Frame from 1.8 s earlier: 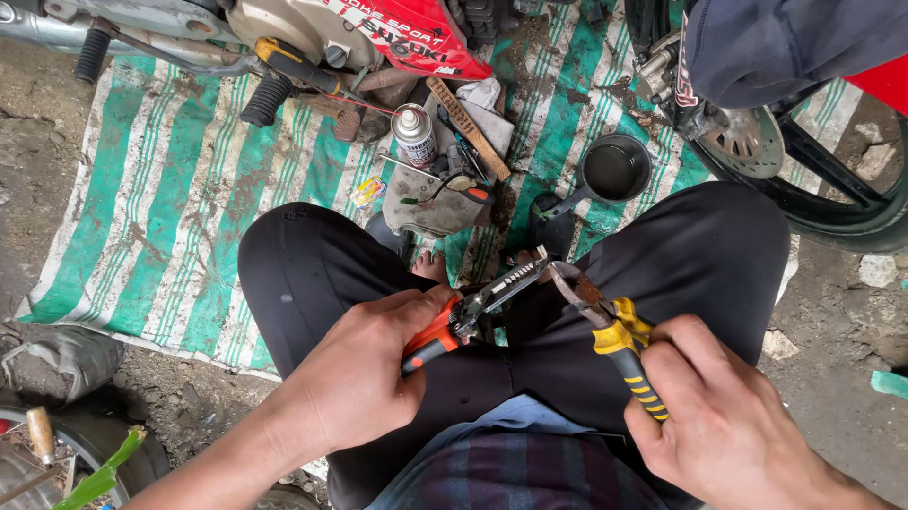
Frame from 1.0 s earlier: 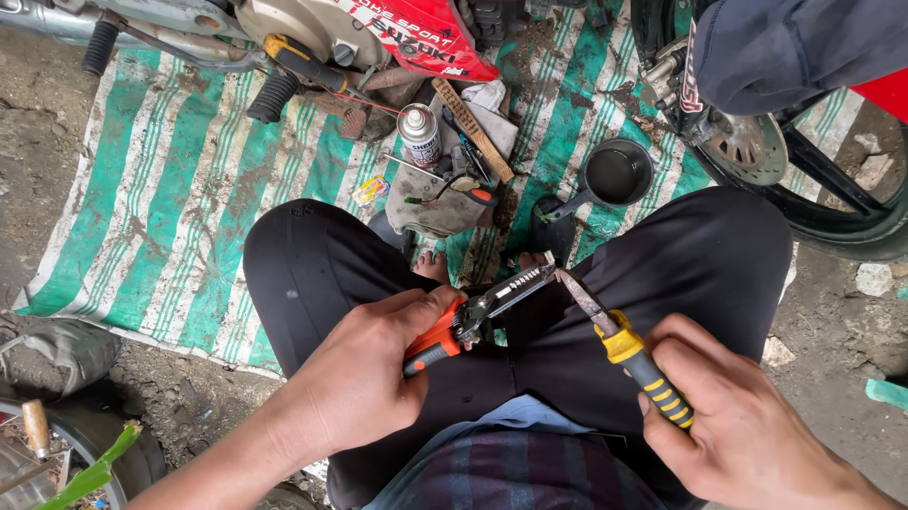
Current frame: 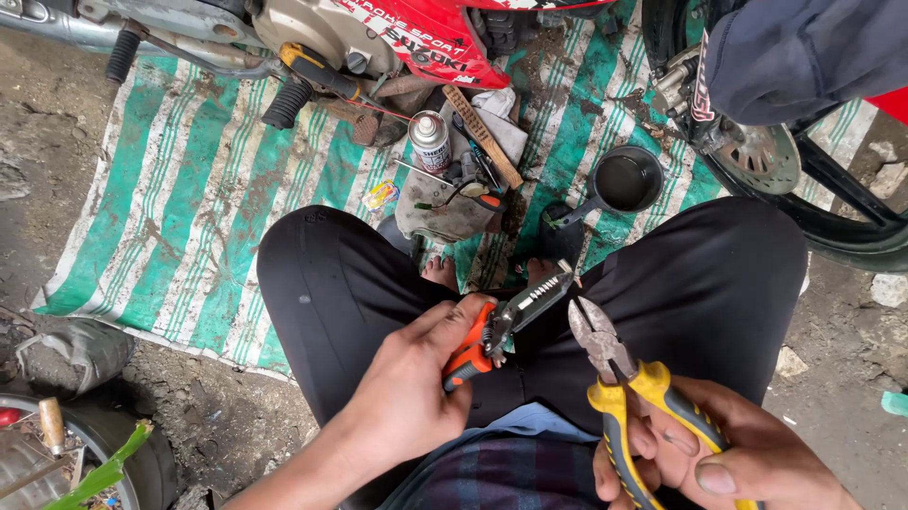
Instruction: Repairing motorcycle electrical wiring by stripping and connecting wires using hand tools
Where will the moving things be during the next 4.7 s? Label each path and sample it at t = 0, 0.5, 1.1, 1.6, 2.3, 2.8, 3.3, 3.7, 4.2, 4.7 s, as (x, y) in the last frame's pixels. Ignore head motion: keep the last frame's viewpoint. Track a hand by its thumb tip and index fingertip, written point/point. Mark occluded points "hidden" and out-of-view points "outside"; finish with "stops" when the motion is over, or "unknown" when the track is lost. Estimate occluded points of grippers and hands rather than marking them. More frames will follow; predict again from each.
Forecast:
orange-handled wire stripper: (492, 334) (500, 338) (494, 327) (490, 317) (492, 313) (500, 317) (504, 319) (508, 319) (512, 323) (514, 324)
yellow-handled cutting pliers: (631, 394) (631, 392) (624, 328) (625, 370) (633, 378) (635, 357) (638, 354) stops
small metal wire terminal: (570, 273) (568, 277) (557, 255) (561, 248) (570, 245) (578, 247) (582, 248) stops
left hand: (453, 382)/(493, 301) (464, 388)/(501, 301) (464, 375)/(507, 298) (458, 367)/(495, 289) (454, 363)/(486, 278) (463, 367)/(489, 277) (465, 371)/(493, 282) (470, 374)/(495, 282) (476, 384)/(499, 290) (476, 388)/(501, 292)
right hand: (703, 479)/(619, 419) (711, 469)/(629, 424) (642, 382)/(618, 350) (706, 452)/(596, 377) (686, 458)/(678, 436) (689, 439)/(656, 421) (687, 440)/(668, 425) (676, 437)/(665, 426) (673, 434)/(664, 427) (670, 432)/(661, 422)

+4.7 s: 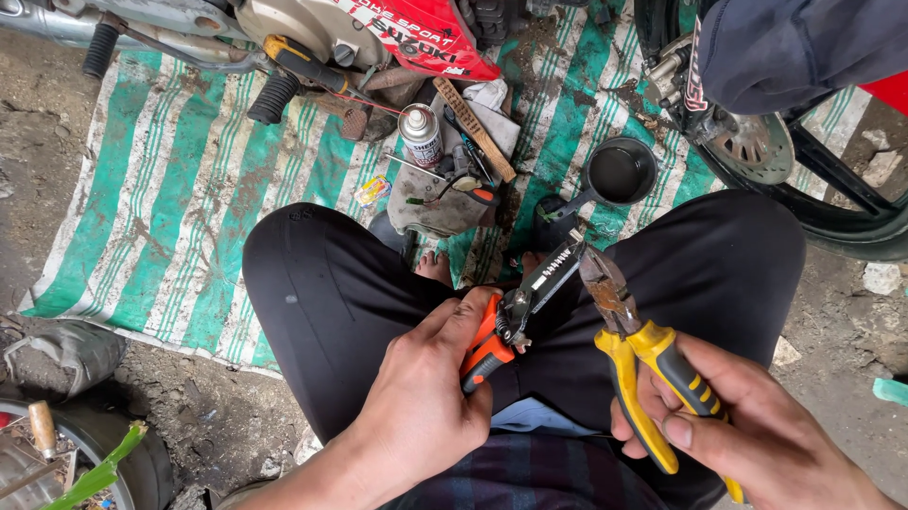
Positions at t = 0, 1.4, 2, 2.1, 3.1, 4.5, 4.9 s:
orange-handled wire stripper: (506, 322) (514, 322) (514, 323) (515, 323) (515, 327) (522, 335) (525, 333)
small metal wire terminal: (580, 241) (584, 236) (579, 234) (579, 236) (587, 247) (596, 253) (601, 253)
left hand: (469, 387)/(492, 290) (481, 394)/(495, 294) (483, 396)/(496, 296) (483, 397)/(496, 297) (479, 396)/(501, 298) (485, 405)/(506, 306) (484, 404)/(512, 306)
right hand: (665, 430)/(657, 419) (663, 426)/(645, 404) (661, 420)/(636, 392) (661, 418)/(625, 373) (670, 444)/(650, 422) (662, 409)/(661, 389) (663, 406)/(652, 378)

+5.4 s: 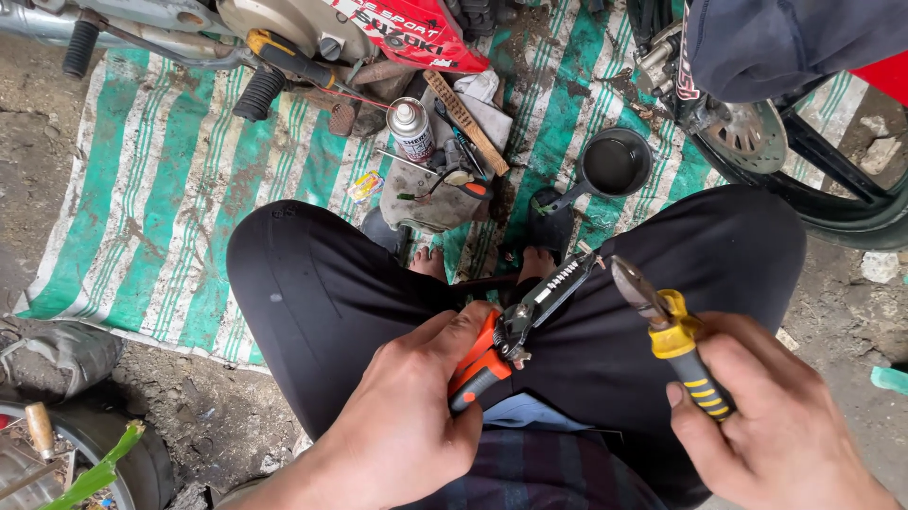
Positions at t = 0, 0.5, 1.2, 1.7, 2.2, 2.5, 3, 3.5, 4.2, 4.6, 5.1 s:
orange-handled wire stripper: (506, 333) (501, 351) (481, 334) (464, 321) (456, 318) (465, 320) (473, 334) (477, 337) (483, 341) stops
yellow-handled cutting pliers: (674, 333) (683, 331) (712, 293) (626, 327) (618, 301) (654, 324) (651, 312) (658, 320) (671, 324) (674, 322) (671, 333)
small metal wire terminal: (593, 256) (595, 264) (567, 251) (540, 240) (531, 236) (543, 241) (559, 258) (566, 264) (573, 272) (571, 270) (572, 278)
left hand: (456, 410)/(493, 314) (442, 420)/(515, 361) (438, 403)/(473, 313) (421, 393)/(465, 310) (416, 393)/(450, 299) (426, 395)/(446, 296) (429, 409)/(449, 296) (431, 412)/(449, 297) (437, 419)/(452, 303) (438, 418)/(449, 304) (440, 419)/(442, 303)
right hand: (688, 398)/(690, 371) (699, 407)/(691, 393) (808, 389)/(690, 315) (692, 408)/(599, 361) (649, 355)/(629, 335) (659, 387)/(663, 366) (675, 376)/(673, 354) (682, 369)/(684, 358) (700, 363)/(702, 352) (701, 353)/(705, 349) (692, 374)/(704, 368)

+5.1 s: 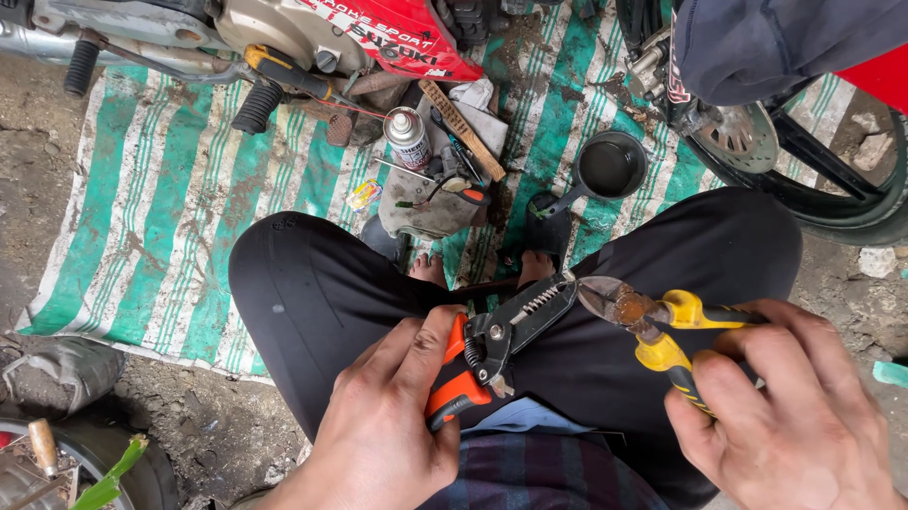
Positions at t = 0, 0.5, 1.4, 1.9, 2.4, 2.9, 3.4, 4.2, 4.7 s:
yellow-handled cutting pliers: (671, 331) (668, 333) (668, 338) (674, 342) (660, 367) (682, 341) stops
left hand: (444, 422)/(444, 306) (446, 425)/(457, 308) stops
right hand: (693, 372)/(704, 366) (683, 376)/(701, 367) (688, 388)/(694, 376) (689, 378)/(704, 383) (691, 430)/(685, 419) (684, 385)/(706, 376) (700, 373)/(709, 376) stops

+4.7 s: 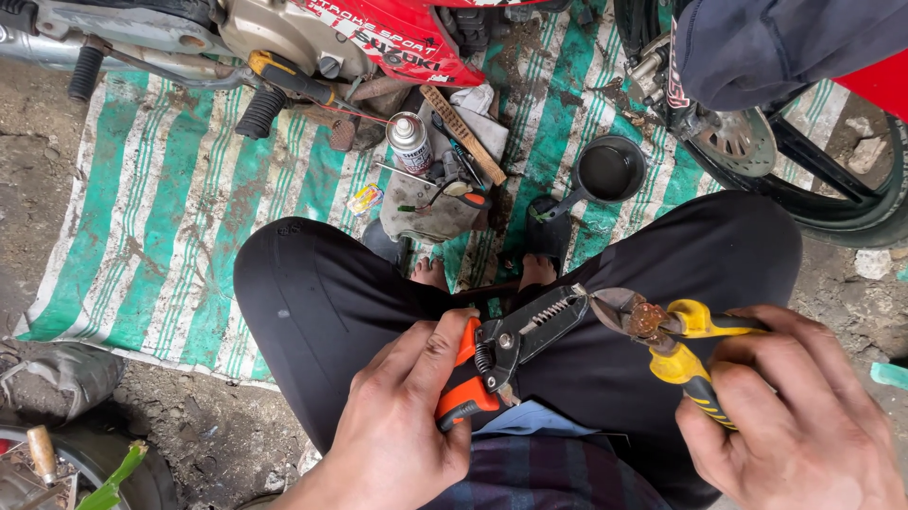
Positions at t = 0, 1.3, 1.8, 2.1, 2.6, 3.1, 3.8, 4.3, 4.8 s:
orange-handled wire stripper: (495, 353) (482, 343) (512, 341) (496, 341) (503, 338) (515, 337) (522, 370) (481, 360) (353, 348)
yellow-handled cutting pliers: (684, 341) (775, 260) (753, 244) (773, 269) (763, 256) (756, 257) stops
small metal wire terminal: (583, 292) (549, 267) (573, 264) (550, 262) (560, 261) (575, 260) (605, 306) (608, 300) (552, 296)
left hand: (457, 420)/(459, 308) (451, 407)/(489, 313) (491, 396)/(527, 314) (480, 394)/(507, 313) (488, 393)/(516, 313) (497, 391)/(534, 320) (485, 426)/(538, 338) (463, 430)/(459, 316) (383, 382)/(304, 331)
right hand: (698, 380)/(709, 375) (741, 310)/(782, 302) (693, 292)/(728, 288) (820, 331)/(757, 305) (709, 311)/(732, 307) (668, 305)/(725, 297) (626, 346)/(620, 313) (625, 323)/(618, 316) (572, 317)/(565, 315)

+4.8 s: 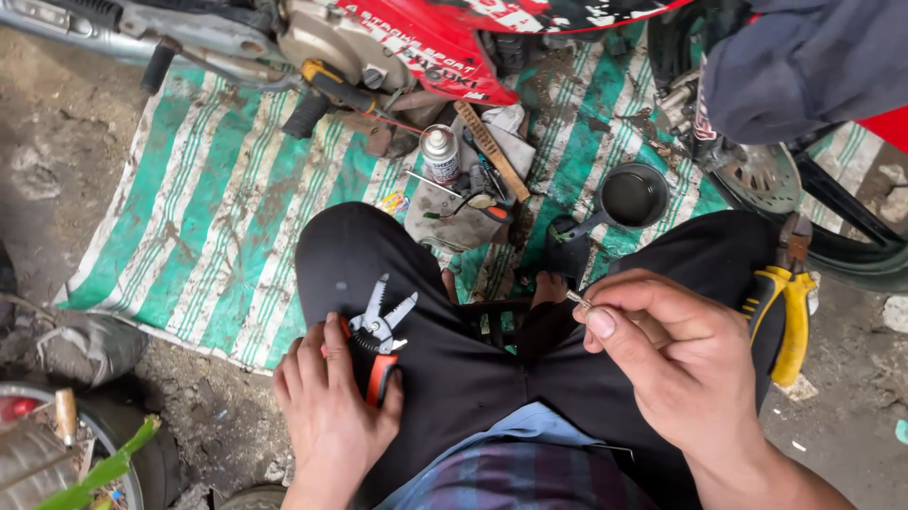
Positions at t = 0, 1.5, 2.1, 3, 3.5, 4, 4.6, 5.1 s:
orange-handled wire stripper: (372, 337) (360, 358) (472, 368) (443, 353) (438, 354) (440, 353) (444, 345) (496, 352)
small metal wire terminal: (577, 299) (565, 300) (569, 293) (566, 336) (564, 347) (562, 344) (559, 330) (584, 382)
left hand: (397, 374)/(328, 315) (364, 435)/(358, 376) (475, 429)/(470, 358) (407, 401)/(435, 344) (401, 398)/(433, 346) (405, 393)/(426, 358) (369, 390)/(415, 364) (425, 361)/(410, 338)
right hand: (596, 322)/(589, 318) (584, 324)/(578, 318) (587, 314)/(581, 311) (592, 350)/(588, 351) (591, 359)/(590, 357) (586, 354)/(586, 355) (589, 342)/(582, 339) (505, 373)/(497, 362)

